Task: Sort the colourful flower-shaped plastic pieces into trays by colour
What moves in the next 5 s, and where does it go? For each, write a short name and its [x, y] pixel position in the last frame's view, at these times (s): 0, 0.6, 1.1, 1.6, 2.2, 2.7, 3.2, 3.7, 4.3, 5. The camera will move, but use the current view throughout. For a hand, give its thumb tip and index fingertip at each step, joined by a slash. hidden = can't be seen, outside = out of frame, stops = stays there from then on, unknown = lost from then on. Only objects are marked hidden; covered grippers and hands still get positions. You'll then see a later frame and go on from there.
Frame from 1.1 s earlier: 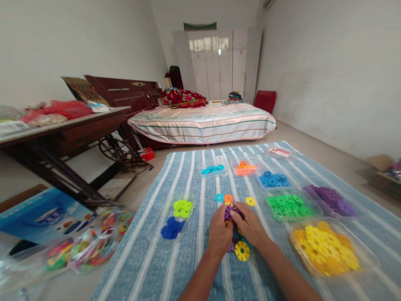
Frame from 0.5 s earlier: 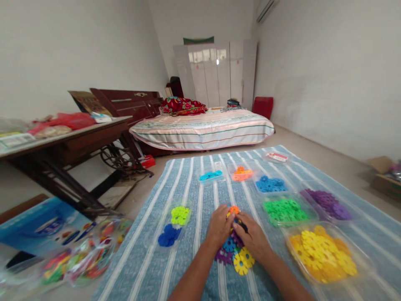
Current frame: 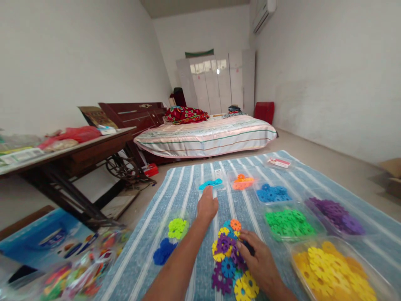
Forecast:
clear tray of turquoise flower pieces: [211, 184] [217, 197] [239, 197] stops
orange flower piece: [236, 225] [236, 225] [236, 225] [236, 225] [242, 227] [243, 216] [239, 176] hidden hidden hidden
left hand: [214, 200]/[214, 188] [215, 205]/[214, 207] [229, 209]/[233, 200] [236, 228]/[235, 228] [238, 232]/[237, 226] [240, 217]/[241, 217] [240, 175]/[238, 177] [220, 253]/[222, 244] [224, 266]/[230, 249] [219, 274]/[221, 265]
right hand: [239, 245]/[236, 240] [240, 245]/[234, 244] [241, 248]/[236, 244] [240, 249]/[236, 246] [240, 249]/[236, 249] [241, 246]/[238, 251] [243, 244]/[238, 247] [245, 243]/[241, 248] [231, 263]/[227, 260] [308, 234]/[308, 229]

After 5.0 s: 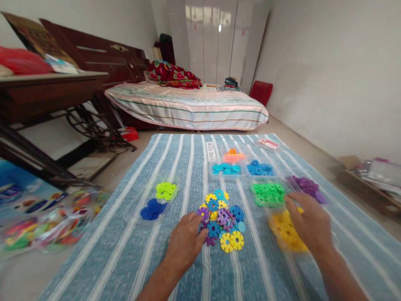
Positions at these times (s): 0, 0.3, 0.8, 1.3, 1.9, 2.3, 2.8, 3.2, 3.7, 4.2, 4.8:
purple flower piece: [226, 218] [226, 218] [241, 205] hidden hidden hidden hidden hidden hidden hidden hidden
purple flower piece: hidden hidden [223, 219] [223, 219] [279, 192] [312, 177] hidden hidden hidden hidden hidden
purple flower piece: [203, 215] [203, 215] [203, 215] [203, 215] [203, 215] [203, 215] [203, 215] [200, 214] [201, 212] [290, 172] hidden
left hand: [204, 230]/[205, 223] [204, 229]/[205, 229] [201, 224]/[202, 227] [202, 227]/[201, 232] [202, 228]/[203, 229] [203, 227]/[202, 227] [201, 228]/[200, 234] [193, 223]/[195, 223] [194, 220]/[195, 221] [195, 221]/[196, 223] [204, 226]/[201, 232]
right hand: [288, 201]/[286, 197] [227, 228]/[228, 216] [247, 212]/[243, 207] [266, 205]/[265, 201] [238, 214]/[232, 215] [309, 172]/[312, 175] [232, 216]/[229, 218] [200, 218]/[201, 211] [202, 211]/[203, 212] [294, 163]/[292, 168] [225, 223]/[221, 216]

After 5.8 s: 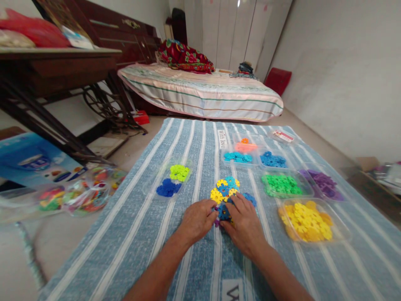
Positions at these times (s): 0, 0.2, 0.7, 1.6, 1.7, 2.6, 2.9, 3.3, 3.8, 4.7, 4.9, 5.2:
dark purple flower piece: [217, 222] [217, 222] [217, 222] [217, 222] [217, 222] [217, 222] [217, 222] [216, 227] [218, 224] [327, 173] hidden hidden
blue flower piece: [224, 212] [224, 212] [254, 193] [286, 175] [286, 175] [278, 161] hidden hidden hidden hidden hidden hidden
left hand: [216, 213]/[217, 212] [216, 218]/[216, 216] [215, 219]/[215, 213] [211, 220]/[210, 218] [211, 220]/[210, 218] [212, 221]/[211, 218] [214, 222]/[213, 219] [216, 219]/[211, 223] [217, 215]/[207, 225] [215, 210]/[207, 219] [216, 212]/[210, 221] [217, 216]/[214, 218]
right hand: [225, 221]/[223, 206] [225, 219]/[223, 208] [255, 191]/[256, 195] [287, 177]/[286, 179] [291, 178]/[289, 178] [277, 165]/[280, 161] [231, 227]/[231, 225] [224, 233]/[225, 232] [224, 232]/[223, 234] [329, 170]/[327, 172] [286, 194]/[281, 193] [239, 214]/[235, 210]

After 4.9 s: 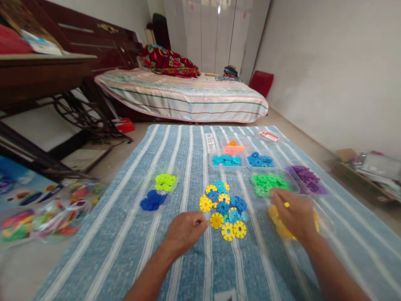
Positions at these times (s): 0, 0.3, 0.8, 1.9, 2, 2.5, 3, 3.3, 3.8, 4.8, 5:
yellow flower piece: [228, 232] [228, 232] [228, 232] [228, 232] [228, 232] [229, 236] [235, 209] [245, 201] [285, 211] hidden hidden
yellow flower piece: [217, 221] [217, 221] [217, 221] [217, 221] [217, 221] [217, 221] [217, 221] [217, 221] [217, 221] [288, 213] hidden
left hand: [207, 222]/[200, 232] [208, 225]/[205, 228] [207, 227]/[211, 219] [215, 226]/[215, 216] [214, 227]/[214, 217] [214, 228]/[214, 220] [212, 226]/[210, 226] [212, 226]/[209, 227] [212, 227]/[209, 227] [212, 222]/[211, 226] [211, 221]/[210, 225]
right hand: [274, 196]/[270, 194] [230, 222]/[225, 217] [219, 223]/[215, 219] [245, 231]/[239, 227] [235, 233]/[229, 228] [232, 231]/[229, 233] [238, 204]/[235, 208] [247, 195]/[245, 199] [272, 207]/[271, 203] [276, 207]/[276, 202] [229, 211]/[227, 204]

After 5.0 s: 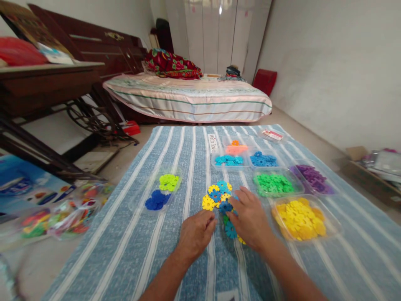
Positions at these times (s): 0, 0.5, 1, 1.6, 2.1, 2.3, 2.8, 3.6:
blue flower piece: [226, 207] [227, 212] [252, 195] [278, 177] stops
blue flower piece: hidden [216, 197] [216, 197] [220, 200] [255, 188] [269, 183] stops
yellow flower piece: [208, 202] [208, 202] [208, 202] [208, 207] [208, 208] [208, 208] [224, 218] hidden
left hand: [214, 220]/[213, 225] [214, 222]/[213, 225] [212, 219]/[213, 223] [210, 215]/[209, 201] [209, 214]/[209, 204] [208, 213]/[206, 200] [222, 225]/[226, 209] [216, 203]/[217, 201]
right hand: [231, 211]/[229, 204] [226, 212]/[226, 216] [240, 189]/[239, 184] [220, 197]/[219, 202] [250, 193]/[247, 190] [222, 212]/[218, 210] [229, 217]/[225, 211] [262, 228]/[259, 222]

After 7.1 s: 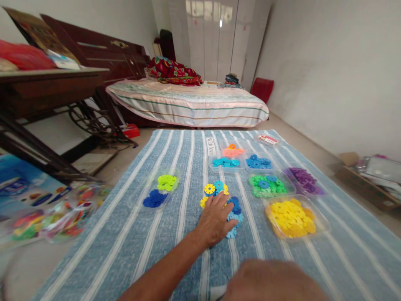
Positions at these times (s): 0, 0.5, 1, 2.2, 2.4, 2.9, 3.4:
pale blue flower piece: [234, 227] [234, 227] [234, 227] [239, 225] [240, 225] [239, 174] hidden
left hand: [236, 223]/[235, 209] [214, 218]/[217, 211] [214, 219]/[214, 221] [211, 213]/[215, 206] [211, 212]/[216, 208] [211, 212]/[215, 209] [208, 209]/[213, 207]
right hand: [232, 269]/[225, 268] [243, 223]/[242, 217] [241, 225]/[236, 224] unknown

